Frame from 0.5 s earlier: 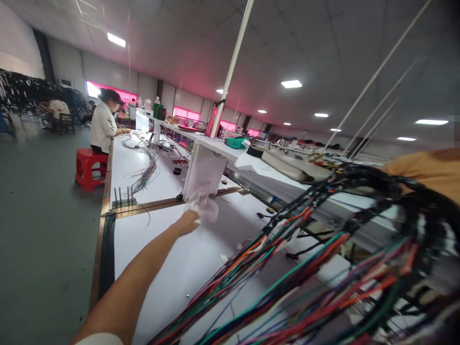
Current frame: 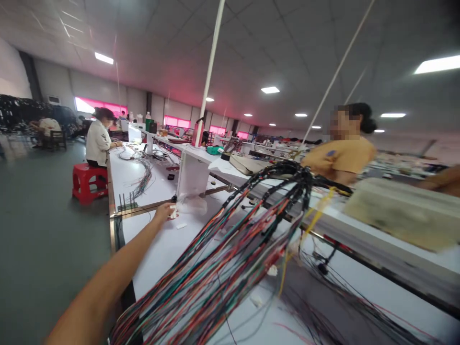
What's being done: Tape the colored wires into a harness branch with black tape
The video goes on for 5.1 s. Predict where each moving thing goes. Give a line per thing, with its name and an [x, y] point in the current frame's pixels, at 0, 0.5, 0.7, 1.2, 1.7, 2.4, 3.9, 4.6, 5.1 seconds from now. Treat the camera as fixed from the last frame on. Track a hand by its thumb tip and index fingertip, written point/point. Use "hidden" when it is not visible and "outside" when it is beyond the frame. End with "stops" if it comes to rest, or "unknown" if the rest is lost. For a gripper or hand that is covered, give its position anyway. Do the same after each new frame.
long white plastic connector: [173, 213] outside outside outside outside outside outside hidden hidden
left hand: [181, 205]/[181, 203] outside outside outside outside outside outside unknown

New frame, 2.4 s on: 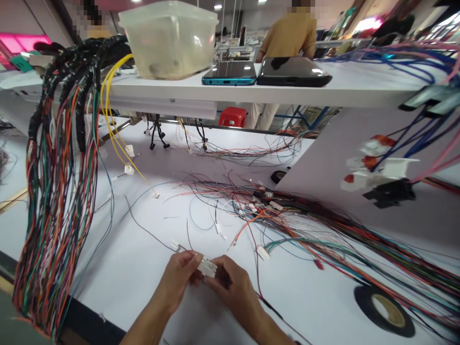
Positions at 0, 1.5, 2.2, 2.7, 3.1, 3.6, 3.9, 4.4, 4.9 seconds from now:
red and black wire branch with white connector: [191, 254] [184, 258] [228, 294] [264, 323] stops
orange wire: [251, 220] [251, 220] [251, 220] [251, 220] [290, 240] [361, 289] [340, 293] [316, 291] [285, 306]
left hand: [205, 251]/[206, 268] [206, 266]/[210, 270] unknown
right hand: [206, 275]/[209, 271] [211, 272]/[211, 281] [305, 246]/[292, 241] [354, 228]/[347, 228] [353, 269]/[347, 273] outside [437, 331]/[408, 331] outside [391, 237]/[372, 252]

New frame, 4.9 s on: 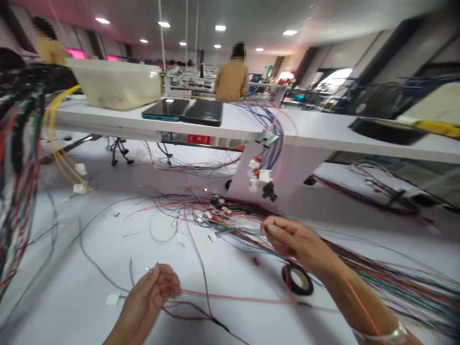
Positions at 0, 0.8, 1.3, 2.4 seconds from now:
red and black wire branch with white connector: [169, 306] [169, 306] [115, 294] [125, 297]
orange wire: [230, 297] [238, 299] [225, 292] [218, 290]
left hand: [163, 264]/[173, 271] [106, 305]/[113, 286] [101, 273]/[109, 283] [123, 267]/[128, 280]
right hand: [269, 221]/[268, 234] [127, 277]/[122, 283] [125, 279]/[124, 286] [134, 276]/[135, 291]

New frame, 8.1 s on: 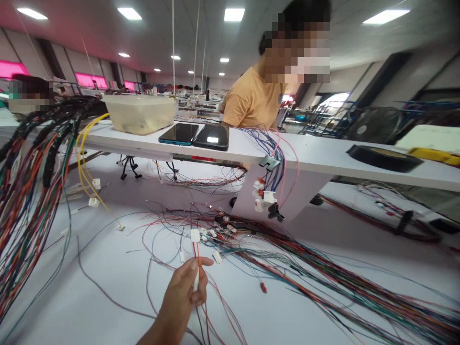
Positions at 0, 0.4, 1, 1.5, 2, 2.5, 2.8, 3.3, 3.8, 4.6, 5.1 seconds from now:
black tape roll: hidden [233, 281] [229, 272] [224, 274] [224, 272] [226, 273] [228, 274] [229, 272] [235, 266] [216, 264] [206, 302]
red and black wire branch with white connector: [197, 264] [207, 273] [214, 280] [211, 276] [195, 267] [200, 268] [203, 271] [199, 266] [201, 269] [213, 288] [199, 327]
long white plastic connector: [195, 282] hidden hidden hidden [200, 287] [197, 277] [200, 280] [197, 275] [199, 284] [204, 302] [188, 306]
orange wire: [205, 297] [215, 326] [231, 327] [228, 325] [216, 325] [216, 327] [221, 327] [216, 324] [215, 331] [221, 338] outside
left hand: [201, 258]/[211, 265] [210, 267]/[214, 288] [215, 281]/[217, 307] [213, 274]/[216, 298] [206, 265]/[208, 272] [211, 266]/[213, 268] [211, 270]/[214, 275] [215, 268]/[213, 269] [206, 260]/[213, 274] [212, 281]/[206, 314] [216, 280]/[215, 285]

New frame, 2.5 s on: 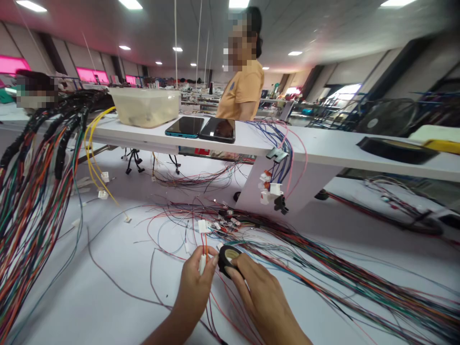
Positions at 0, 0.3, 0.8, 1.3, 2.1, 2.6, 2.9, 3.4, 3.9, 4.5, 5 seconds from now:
black tape roll: [231, 260] [232, 261] [233, 260] [239, 253] [221, 252] [213, 284] [212, 276] [130, 298] [156, 261] [172, 269] [216, 263]
red and black wire branch with white connector: [205, 256] [208, 258] [204, 254] [206, 256] [219, 274] [205, 308] [189, 273] [166, 291] [147, 269] [163, 275] [155, 276]
long white plastic connector: [202, 265] [205, 267] [203, 263] [204, 270] [210, 286] [194, 289] [185, 291] [170, 294] [168, 289] [166, 282] [162, 285]
orange wire: [221, 309] [226, 309] [221, 306] [221, 312] [226, 317] [237, 331] [224, 313] [193, 308] [193, 306] [194, 304] [187, 290]
left hand: [216, 254]/[218, 256] [216, 258]/[219, 262] [219, 256]/[217, 257] [211, 249]/[218, 262] [217, 267]/[212, 297] [221, 266]/[220, 271] [192, 260]/[198, 260] [165, 275]/[168, 289] [152, 247]/[149, 264] [158, 266]/[161, 277] [154, 261]/[153, 263]
right hand: [231, 269]/[229, 272] [231, 272]/[232, 275] [234, 267]/[231, 272] [238, 258]/[238, 263] [229, 266]/[219, 263] [217, 302]/[215, 294] [224, 275]/[211, 271] [144, 281]/[150, 288] [154, 278]/[149, 272] [166, 260]/[162, 274] [215, 258]/[208, 245]

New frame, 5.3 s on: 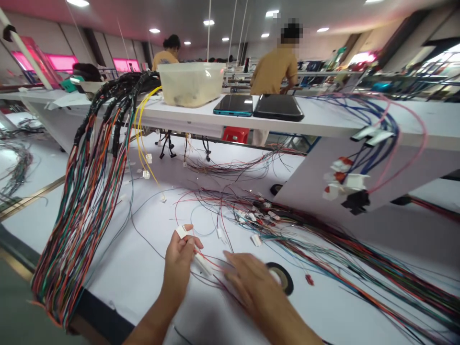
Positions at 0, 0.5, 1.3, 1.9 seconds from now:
black tape roll: [278, 279] [273, 276] [267, 272] [285, 272]
red and black wire branch with white connector: [195, 252] [217, 238] [244, 236] [250, 239]
long white plastic connector: [203, 265] [219, 246] [243, 242] [249, 245]
orange wire: [217, 263] [234, 258] [274, 310] [273, 316]
left hand: [195, 235]/[192, 227] [231, 250]/[237, 260] [250, 246]/[252, 256] [255, 251]/[250, 265]
right hand: [234, 271]/[226, 262] [245, 261]/[238, 269] [275, 285]/[270, 285] [282, 281]/[277, 280]

